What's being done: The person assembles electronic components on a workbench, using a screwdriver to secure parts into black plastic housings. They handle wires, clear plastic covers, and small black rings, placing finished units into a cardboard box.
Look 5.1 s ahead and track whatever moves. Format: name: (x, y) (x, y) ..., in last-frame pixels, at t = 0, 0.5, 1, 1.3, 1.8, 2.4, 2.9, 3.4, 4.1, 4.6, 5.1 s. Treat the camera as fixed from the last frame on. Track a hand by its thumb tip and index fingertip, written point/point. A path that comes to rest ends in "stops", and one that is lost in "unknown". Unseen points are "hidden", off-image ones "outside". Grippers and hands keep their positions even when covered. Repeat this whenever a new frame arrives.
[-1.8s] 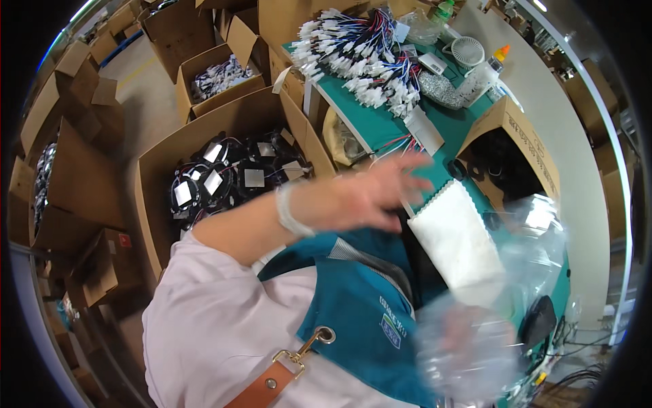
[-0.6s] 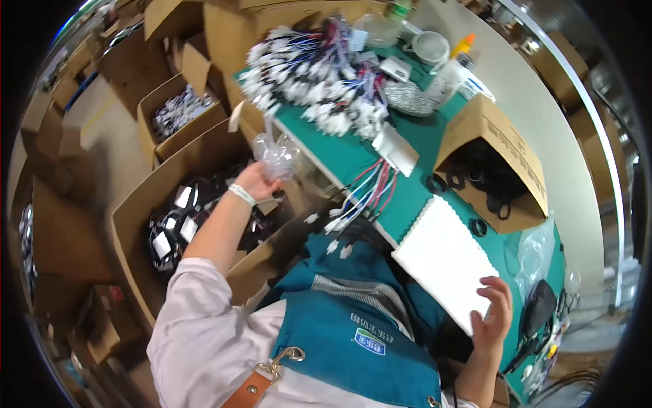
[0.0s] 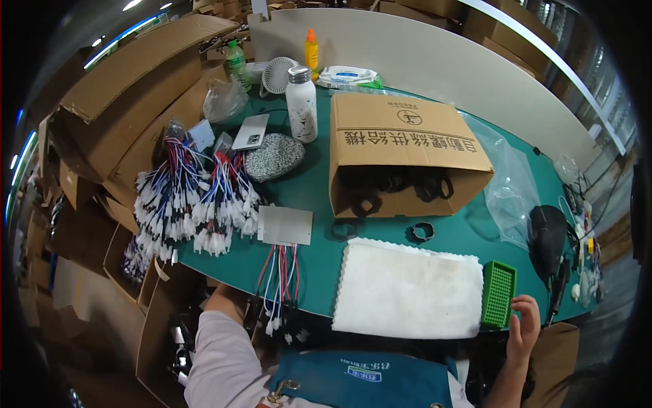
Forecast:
white water bottle: (303, 108) (303, 108) (303, 108) (308, 106) (263, 168) (411, 399) (409, 397) (403, 401) outside hidden hidden
metal bottle cap: (298, 73) (298, 73) (298, 73) (298, 73) (223, 96) outside outside outside (559, 366) (540, 367) (537, 360)
left hand: (232, 245)/(236, 245) (228, 325)/(227, 320) (290, 107)/(266, 96) (318, 104)/(285, 83) (293, 171)/(237, 105) outside/(430, 385) outside/(435, 383) outside/(434, 387) unknown
right hand: (514, 315)/(516, 309) (511, 316)/(515, 308) (513, 331)/(518, 323) (533, 336)/(530, 330) (510, 348)/(521, 314) outside outside outside (543, 401)/(580, 362) (528, 403)/(560, 353) (533, 389)/(544, 352)

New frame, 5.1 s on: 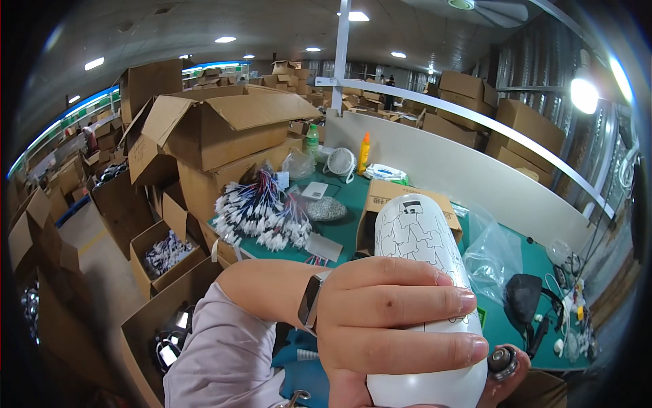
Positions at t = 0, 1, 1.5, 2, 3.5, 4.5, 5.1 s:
white water bottle: (424, 301) (420, 295) (418, 294) (414, 295) (394, 359) (368, 356) (354, 232)
metal bottle cap: (501, 361) (497, 358) (497, 356) (495, 356) (421, 336) (403, 339) (333, 194)
left hand: (424, 383)/outside (386, 390)/(460, 329) (358, 403)/(458, 328) (418, 368)/(416, 404) (391, 363)/(411, 329) (369, 370)/(395, 342) (328, 251)/(321, 199)
right hand: (499, 376)/(507, 353) (486, 376)/(506, 350) (487, 379)/(506, 347) (488, 376)/(500, 347) (426, 362)/(423, 319) (404, 364)/(400, 335) (474, 235)/(481, 219)

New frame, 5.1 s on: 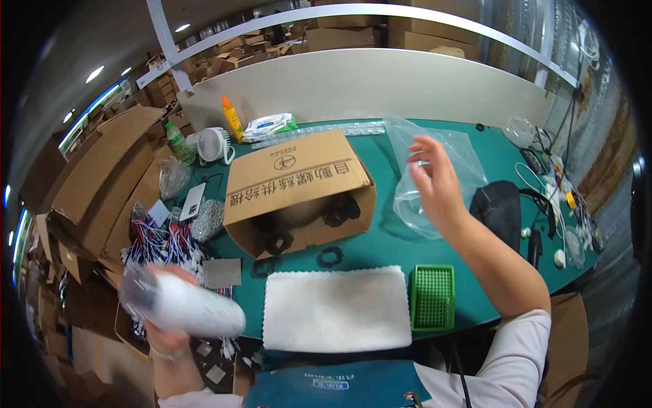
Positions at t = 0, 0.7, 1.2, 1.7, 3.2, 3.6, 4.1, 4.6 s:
white water bottle: (192, 307) (198, 189) (216, 158) (222, 165) (222, 155) stops
metal bottle cap: (138, 287) (181, 173) (199, 134) (209, 143) stops
sleeved strip of clear lenses: (331, 131) (331, 131) (313, 133) (309, 135) (475, 232) (474, 240) (471, 241) (468, 247)
left hand: (187, 336)/(156, 264) (206, 187)/(182, 173) (221, 148)/(200, 139) (228, 158)/(209, 148) (437, 234)/(450, 217) (436, 232)/(442, 223) (427, 236)/(442, 224) (425, 238)/(430, 229)
right hand: (404, 177)/(407, 148) (381, 147)/(385, 129) (381, 150)/(387, 133) (373, 150)/(382, 140) (491, 294)/(495, 280) (512, 275)/(513, 278) (486, 303)/(495, 288) (500, 303)/(511, 290)

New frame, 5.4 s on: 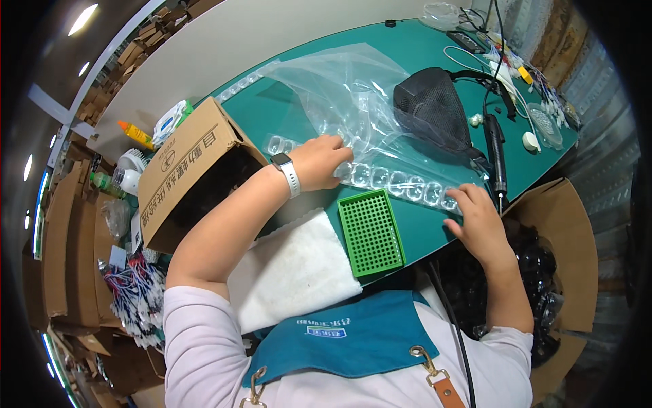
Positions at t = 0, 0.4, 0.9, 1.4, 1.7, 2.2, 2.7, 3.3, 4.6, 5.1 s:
sleeved strip of clear lenses: (365, 175) (375, 179) (442, 165) (426, 158) (439, 168) (452, 200) (432, 181) (405, 167) (341, 106) (346, 122)
left hand: (333, 178)/(346, 158) (303, 170)/(308, 152) (324, 173)/(332, 144) (309, 164)/(317, 144) (321, 160)/(330, 142) (341, 169)/(350, 162) (350, 128)/(343, 128) (335, 136)/(314, 121) (317, 116)/(322, 114) (318, 142)/(299, 112)
right hand: (455, 218)/(457, 193) (462, 214)/(469, 192) (555, 178)/(548, 172) (569, 189)/(559, 184) (572, 208)/(563, 199) (567, 242)/(563, 228) (538, 233)/(520, 230) (485, 240)/(476, 232) (393, 121)/(388, 127) (553, 202)/(554, 195)

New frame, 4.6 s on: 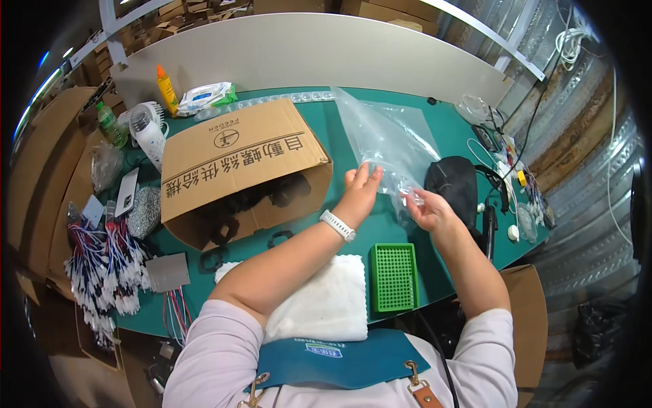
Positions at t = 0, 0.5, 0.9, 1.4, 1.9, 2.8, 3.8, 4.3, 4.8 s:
sleeved strip of clear lenses: (387, 163) (389, 179) stops
black plastic housing: hidden hidden hidden hidden hidden (280, 280) (259, 317) stops
black plastic housing: hidden hidden hidden hidden hidden (322, 213) (332, 303) stops
left hand: (375, 166)/(368, 163) (385, 192)/(372, 158) (384, 306)/(390, 274) (300, 348)/(298, 326) (295, 343)/(299, 324) (321, 340)/(232, 283) (262, 338)/(255, 298) (398, 198)/(385, 196) (379, 194)/(376, 195)
right hand: (417, 190)/(410, 193) (521, 281)/(522, 276) (430, 350)/(453, 344) (441, 331)/(448, 339) (438, 328)/(450, 330) (298, 276)/(296, 238) (416, 230)/(417, 206) (401, 190)/(396, 192) (397, 225)/(397, 199)

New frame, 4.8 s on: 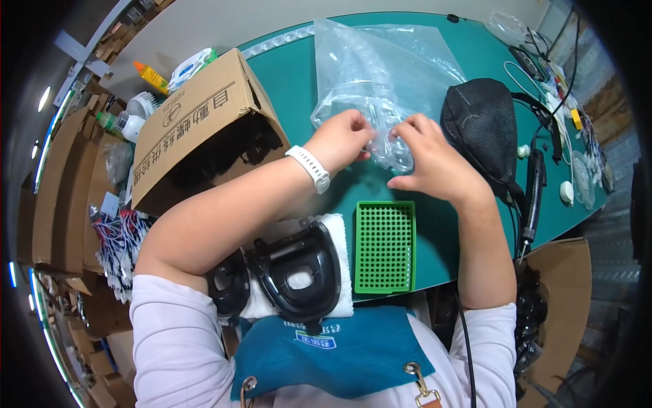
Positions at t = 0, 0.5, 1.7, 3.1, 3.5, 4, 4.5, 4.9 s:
sleeved strip of clear lenses: (381, 107) (378, 110) (376, 114) (384, 112) (387, 113) (367, 115) (389, 107) (420, 101)
single clear lens: hidden hidden hidden hidden (397, 167) (288, 201) (213, 272) (221, 278)
left hand: (375, 132)/(372, 133) (363, 141)/(357, 139) (380, 163)/(385, 145) (387, 176)/(375, 158) (388, 179)/(382, 157) (287, 213)/(270, 189) (217, 288)/(195, 270) (228, 292)/(205, 277)
right hand: (400, 172)/(398, 137) (401, 154)/(404, 154) (398, 138)/(394, 154) (398, 172)/(392, 168) (421, 136)/(422, 125) (389, 151)/(383, 139) (410, 149)/(402, 129) (440, 131)/(441, 115)

